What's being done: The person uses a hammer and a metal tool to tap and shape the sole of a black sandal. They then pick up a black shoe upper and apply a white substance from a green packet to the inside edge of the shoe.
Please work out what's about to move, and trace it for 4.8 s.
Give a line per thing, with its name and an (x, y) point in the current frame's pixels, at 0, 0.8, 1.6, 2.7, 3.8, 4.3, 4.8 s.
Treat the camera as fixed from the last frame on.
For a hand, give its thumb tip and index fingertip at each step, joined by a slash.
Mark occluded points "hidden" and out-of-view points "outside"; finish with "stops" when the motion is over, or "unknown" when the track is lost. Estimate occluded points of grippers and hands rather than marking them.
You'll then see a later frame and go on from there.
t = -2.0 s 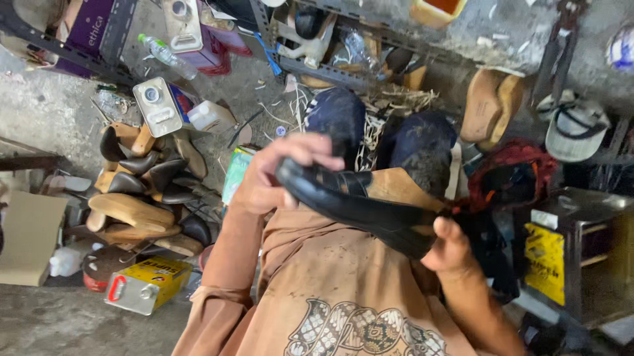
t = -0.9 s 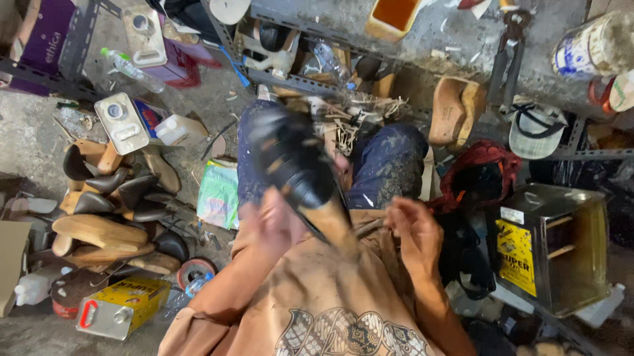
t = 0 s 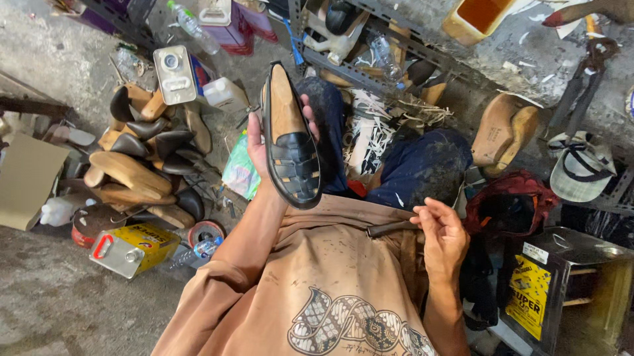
black sandal on a wooden last: (290, 138) (295, 140) (318, 178) (362, 241) (383, 172) (381, 173) (370, 180)
metal pincers: (584, 84) (584, 84) (584, 84) (584, 84) (591, 133) (471, 209) (481, 198)
left hand: (254, 121)/(296, 102) (260, 122)/(299, 106) (293, 138)/(345, 138) (367, 192)/(406, 230) (380, 195)/(397, 140) (378, 201)/(401, 133) (367, 195)/(386, 143)
right hand: (425, 215)/(425, 207) (419, 216)/(414, 209) (412, 218)/(405, 211) (431, 240)/(437, 200) (529, 155)/(539, 157) (447, 254)/(423, 237) (452, 232)/(445, 230)

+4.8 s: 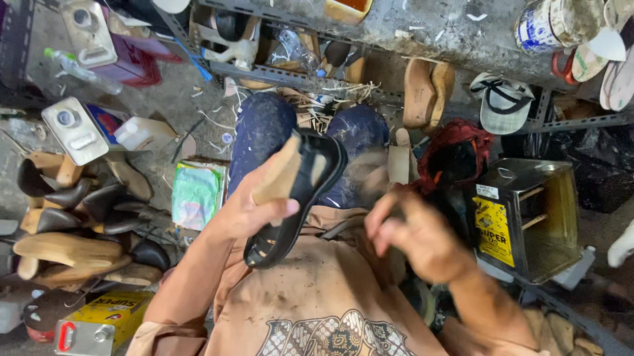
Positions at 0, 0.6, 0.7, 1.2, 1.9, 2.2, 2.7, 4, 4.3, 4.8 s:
black sandal on a wooden last: (295, 196) (313, 148) (320, 156) (313, 153) (323, 155) (320, 159) (320, 150) (313, 154) (317, 155) (328, 159)
metal pincers: (386, 198) (506, 57) (506, 57) (506, 57) (506, 57) hidden hidden hidden hidden hidden
hammer with a wooden handle: (355, 232) (355, 232) (359, 229) (425, 217) (423, 178) (428, 172) (439, 141) (374, 224) (374, 222) (446, 136)
left hand: (297, 212)/(301, 153) (317, 178)/(332, 130) (326, 182)/(333, 132) (329, 154)/(330, 137) (331, 174)/(337, 141) (351, 175)/(345, 141) (349, 169)/(346, 139) (344, 173)/(347, 145) (346, 178)/(350, 150) (354, 181)/(354, 155)
right hand: (387, 222)/(381, 221) (397, 204)/(406, 210) (363, 243)/(374, 242) (405, 220)/(418, 238) (402, 182)/(402, 185) (417, 178)/(410, 174) (420, 151)/(415, 178) (374, 189)/(393, 169) (367, 237)/(382, 239) (426, 156)/(422, 162)

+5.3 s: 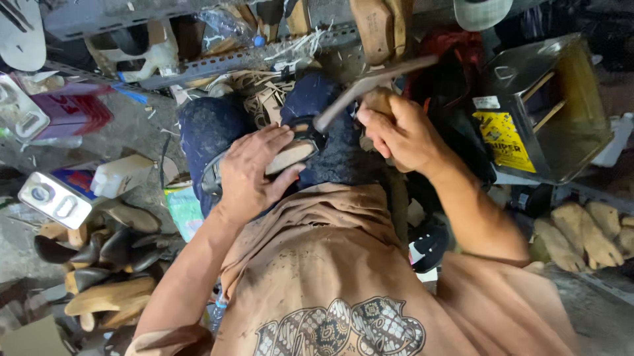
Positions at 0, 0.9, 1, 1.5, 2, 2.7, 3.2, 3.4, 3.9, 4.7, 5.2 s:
black sandal on a wooden last: (269, 156) (271, 142) (271, 145) (264, 144) (258, 146) (257, 138) (267, 143) (263, 139) (224, 207) (200, 233) (163, 218)
hammer with a wooden handle: (376, 97) (371, 148) (355, 148) (364, 140) (327, 172) (348, 137) (320, 169) (326, 141) outside outside outside
left hand: (301, 167)/(293, 138) (288, 148)/(283, 119) (288, 147)/(281, 119) (279, 127)/(281, 114) (270, 120)/(260, 141) (250, 114)/(270, 120) (260, 110)/(277, 113) (264, 134)/(272, 117) (167, 195)/(185, 172) (126, 238)/(184, 187) (100, 238)/(137, 186)
right hand: (367, 117)/(364, 123) (331, 143)/(343, 148) (329, 141)/(341, 148) (339, 147)/(345, 136) (322, 169)/(327, 168) (310, 149)/(327, 154) (287, 168)/(301, 166) (288, 151)/(310, 151) outside (305, 128)/(302, 124) (307, 127)/(303, 124)

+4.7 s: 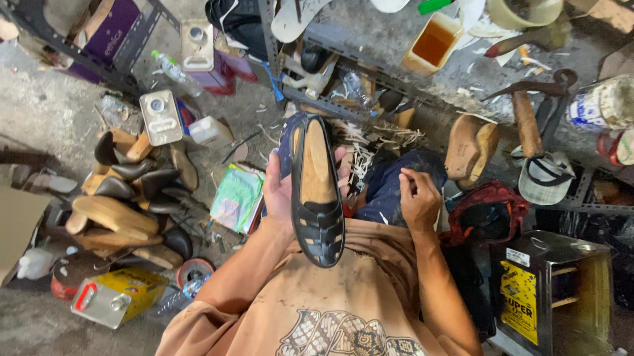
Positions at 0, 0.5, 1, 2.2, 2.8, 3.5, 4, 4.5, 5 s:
black sandal on a wooden last: (317, 190) (296, 165) (283, 160) (613, 239) outside hidden hidden hidden hidden
left hand: (272, 160)/(332, 154) (252, 150)/(300, 135) (243, 148)/(285, 134) (376, 266)/(406, 226) (319, 180)/(324, 150) outside (226, 177)/(212, 165) (201, 248)/(205, 242) (322, 144)/(322, 124)
right hand: (402, 177)/(403, 173) (409, 176)/(406, 173) (406, 176)/(404, 173) (609, 300)/(568, 259) outside (414, 220)/(404, 216) (442, 219)/(435, 220) (399, 205)/(396, 199) (444, 304)/(435, 303)

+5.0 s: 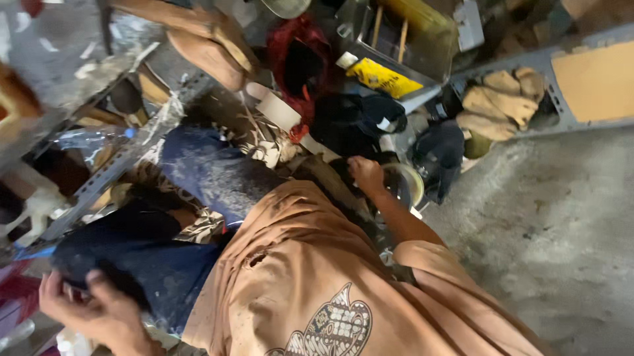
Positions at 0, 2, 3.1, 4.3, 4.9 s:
black shoe upper: (438, 156) (474, 166) outside (189, 330) (211, 232)
green plastic packet: outside outside outside outside (168, 325)
flat shiny metal board: outside outside outside outside (171, 321)
left hand: (95, 284)/(62, 280) (170, 245)/(159, 229) (193, 317)/(181, 317) (218, 307)/(212, 298) (201, 329)/(221, 322)
right hand: (350, 163)/(348, 166) (436, 152)/(443, 149) (217, 272)/(199, 270) (209, 260)/(200, 261) (263, 212)/(248, 179)

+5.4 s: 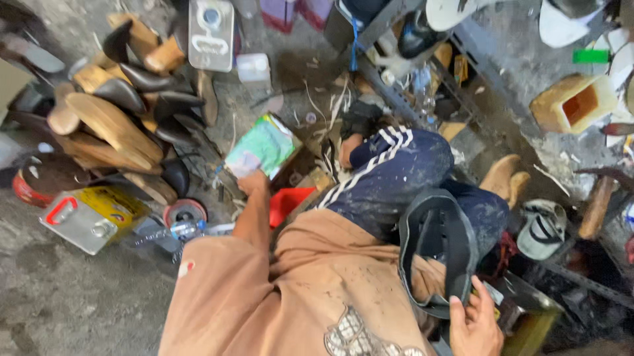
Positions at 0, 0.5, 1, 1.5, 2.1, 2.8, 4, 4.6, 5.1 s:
black shoe upper: (438, 253) (432, 254) (426, 274) stops
green plastic packet: (262, 148) (305, 108) (332, 112) (563, 232) outside outside outside outside outside
flat shiny metal board: (265, 150) (290, 112) (306, 109) (470, 188) (494, 223) (486, 220) stops
thin cream-colored stiffener piece: hidden hidden hidden hidden hidden (561, 255) (544, 241) (537, 246) (553, 255)
left hand: (253, 173)/(245, 179) (305, 128)/(256, 129) (316, 123)/(268, 113) (415, 196)/(424, 143) (507, 299)/(553, 286) (520, 204)/(528, 205) (538, 210)/(539, 216) (528, 210)/(529, 213) (544, 218)/(541, 227)
right hand: (455, 304)/(476, 283) (452, 301)/(473, 280) (481, 309)/(508, 296) (515, 304)/(500, 300) (495, 283)/(506, 264) (541, 299)/(550, 292) (526, 268)/(520, 259) (576, 266)/(558, 259) (539, 274)/(536, 270)

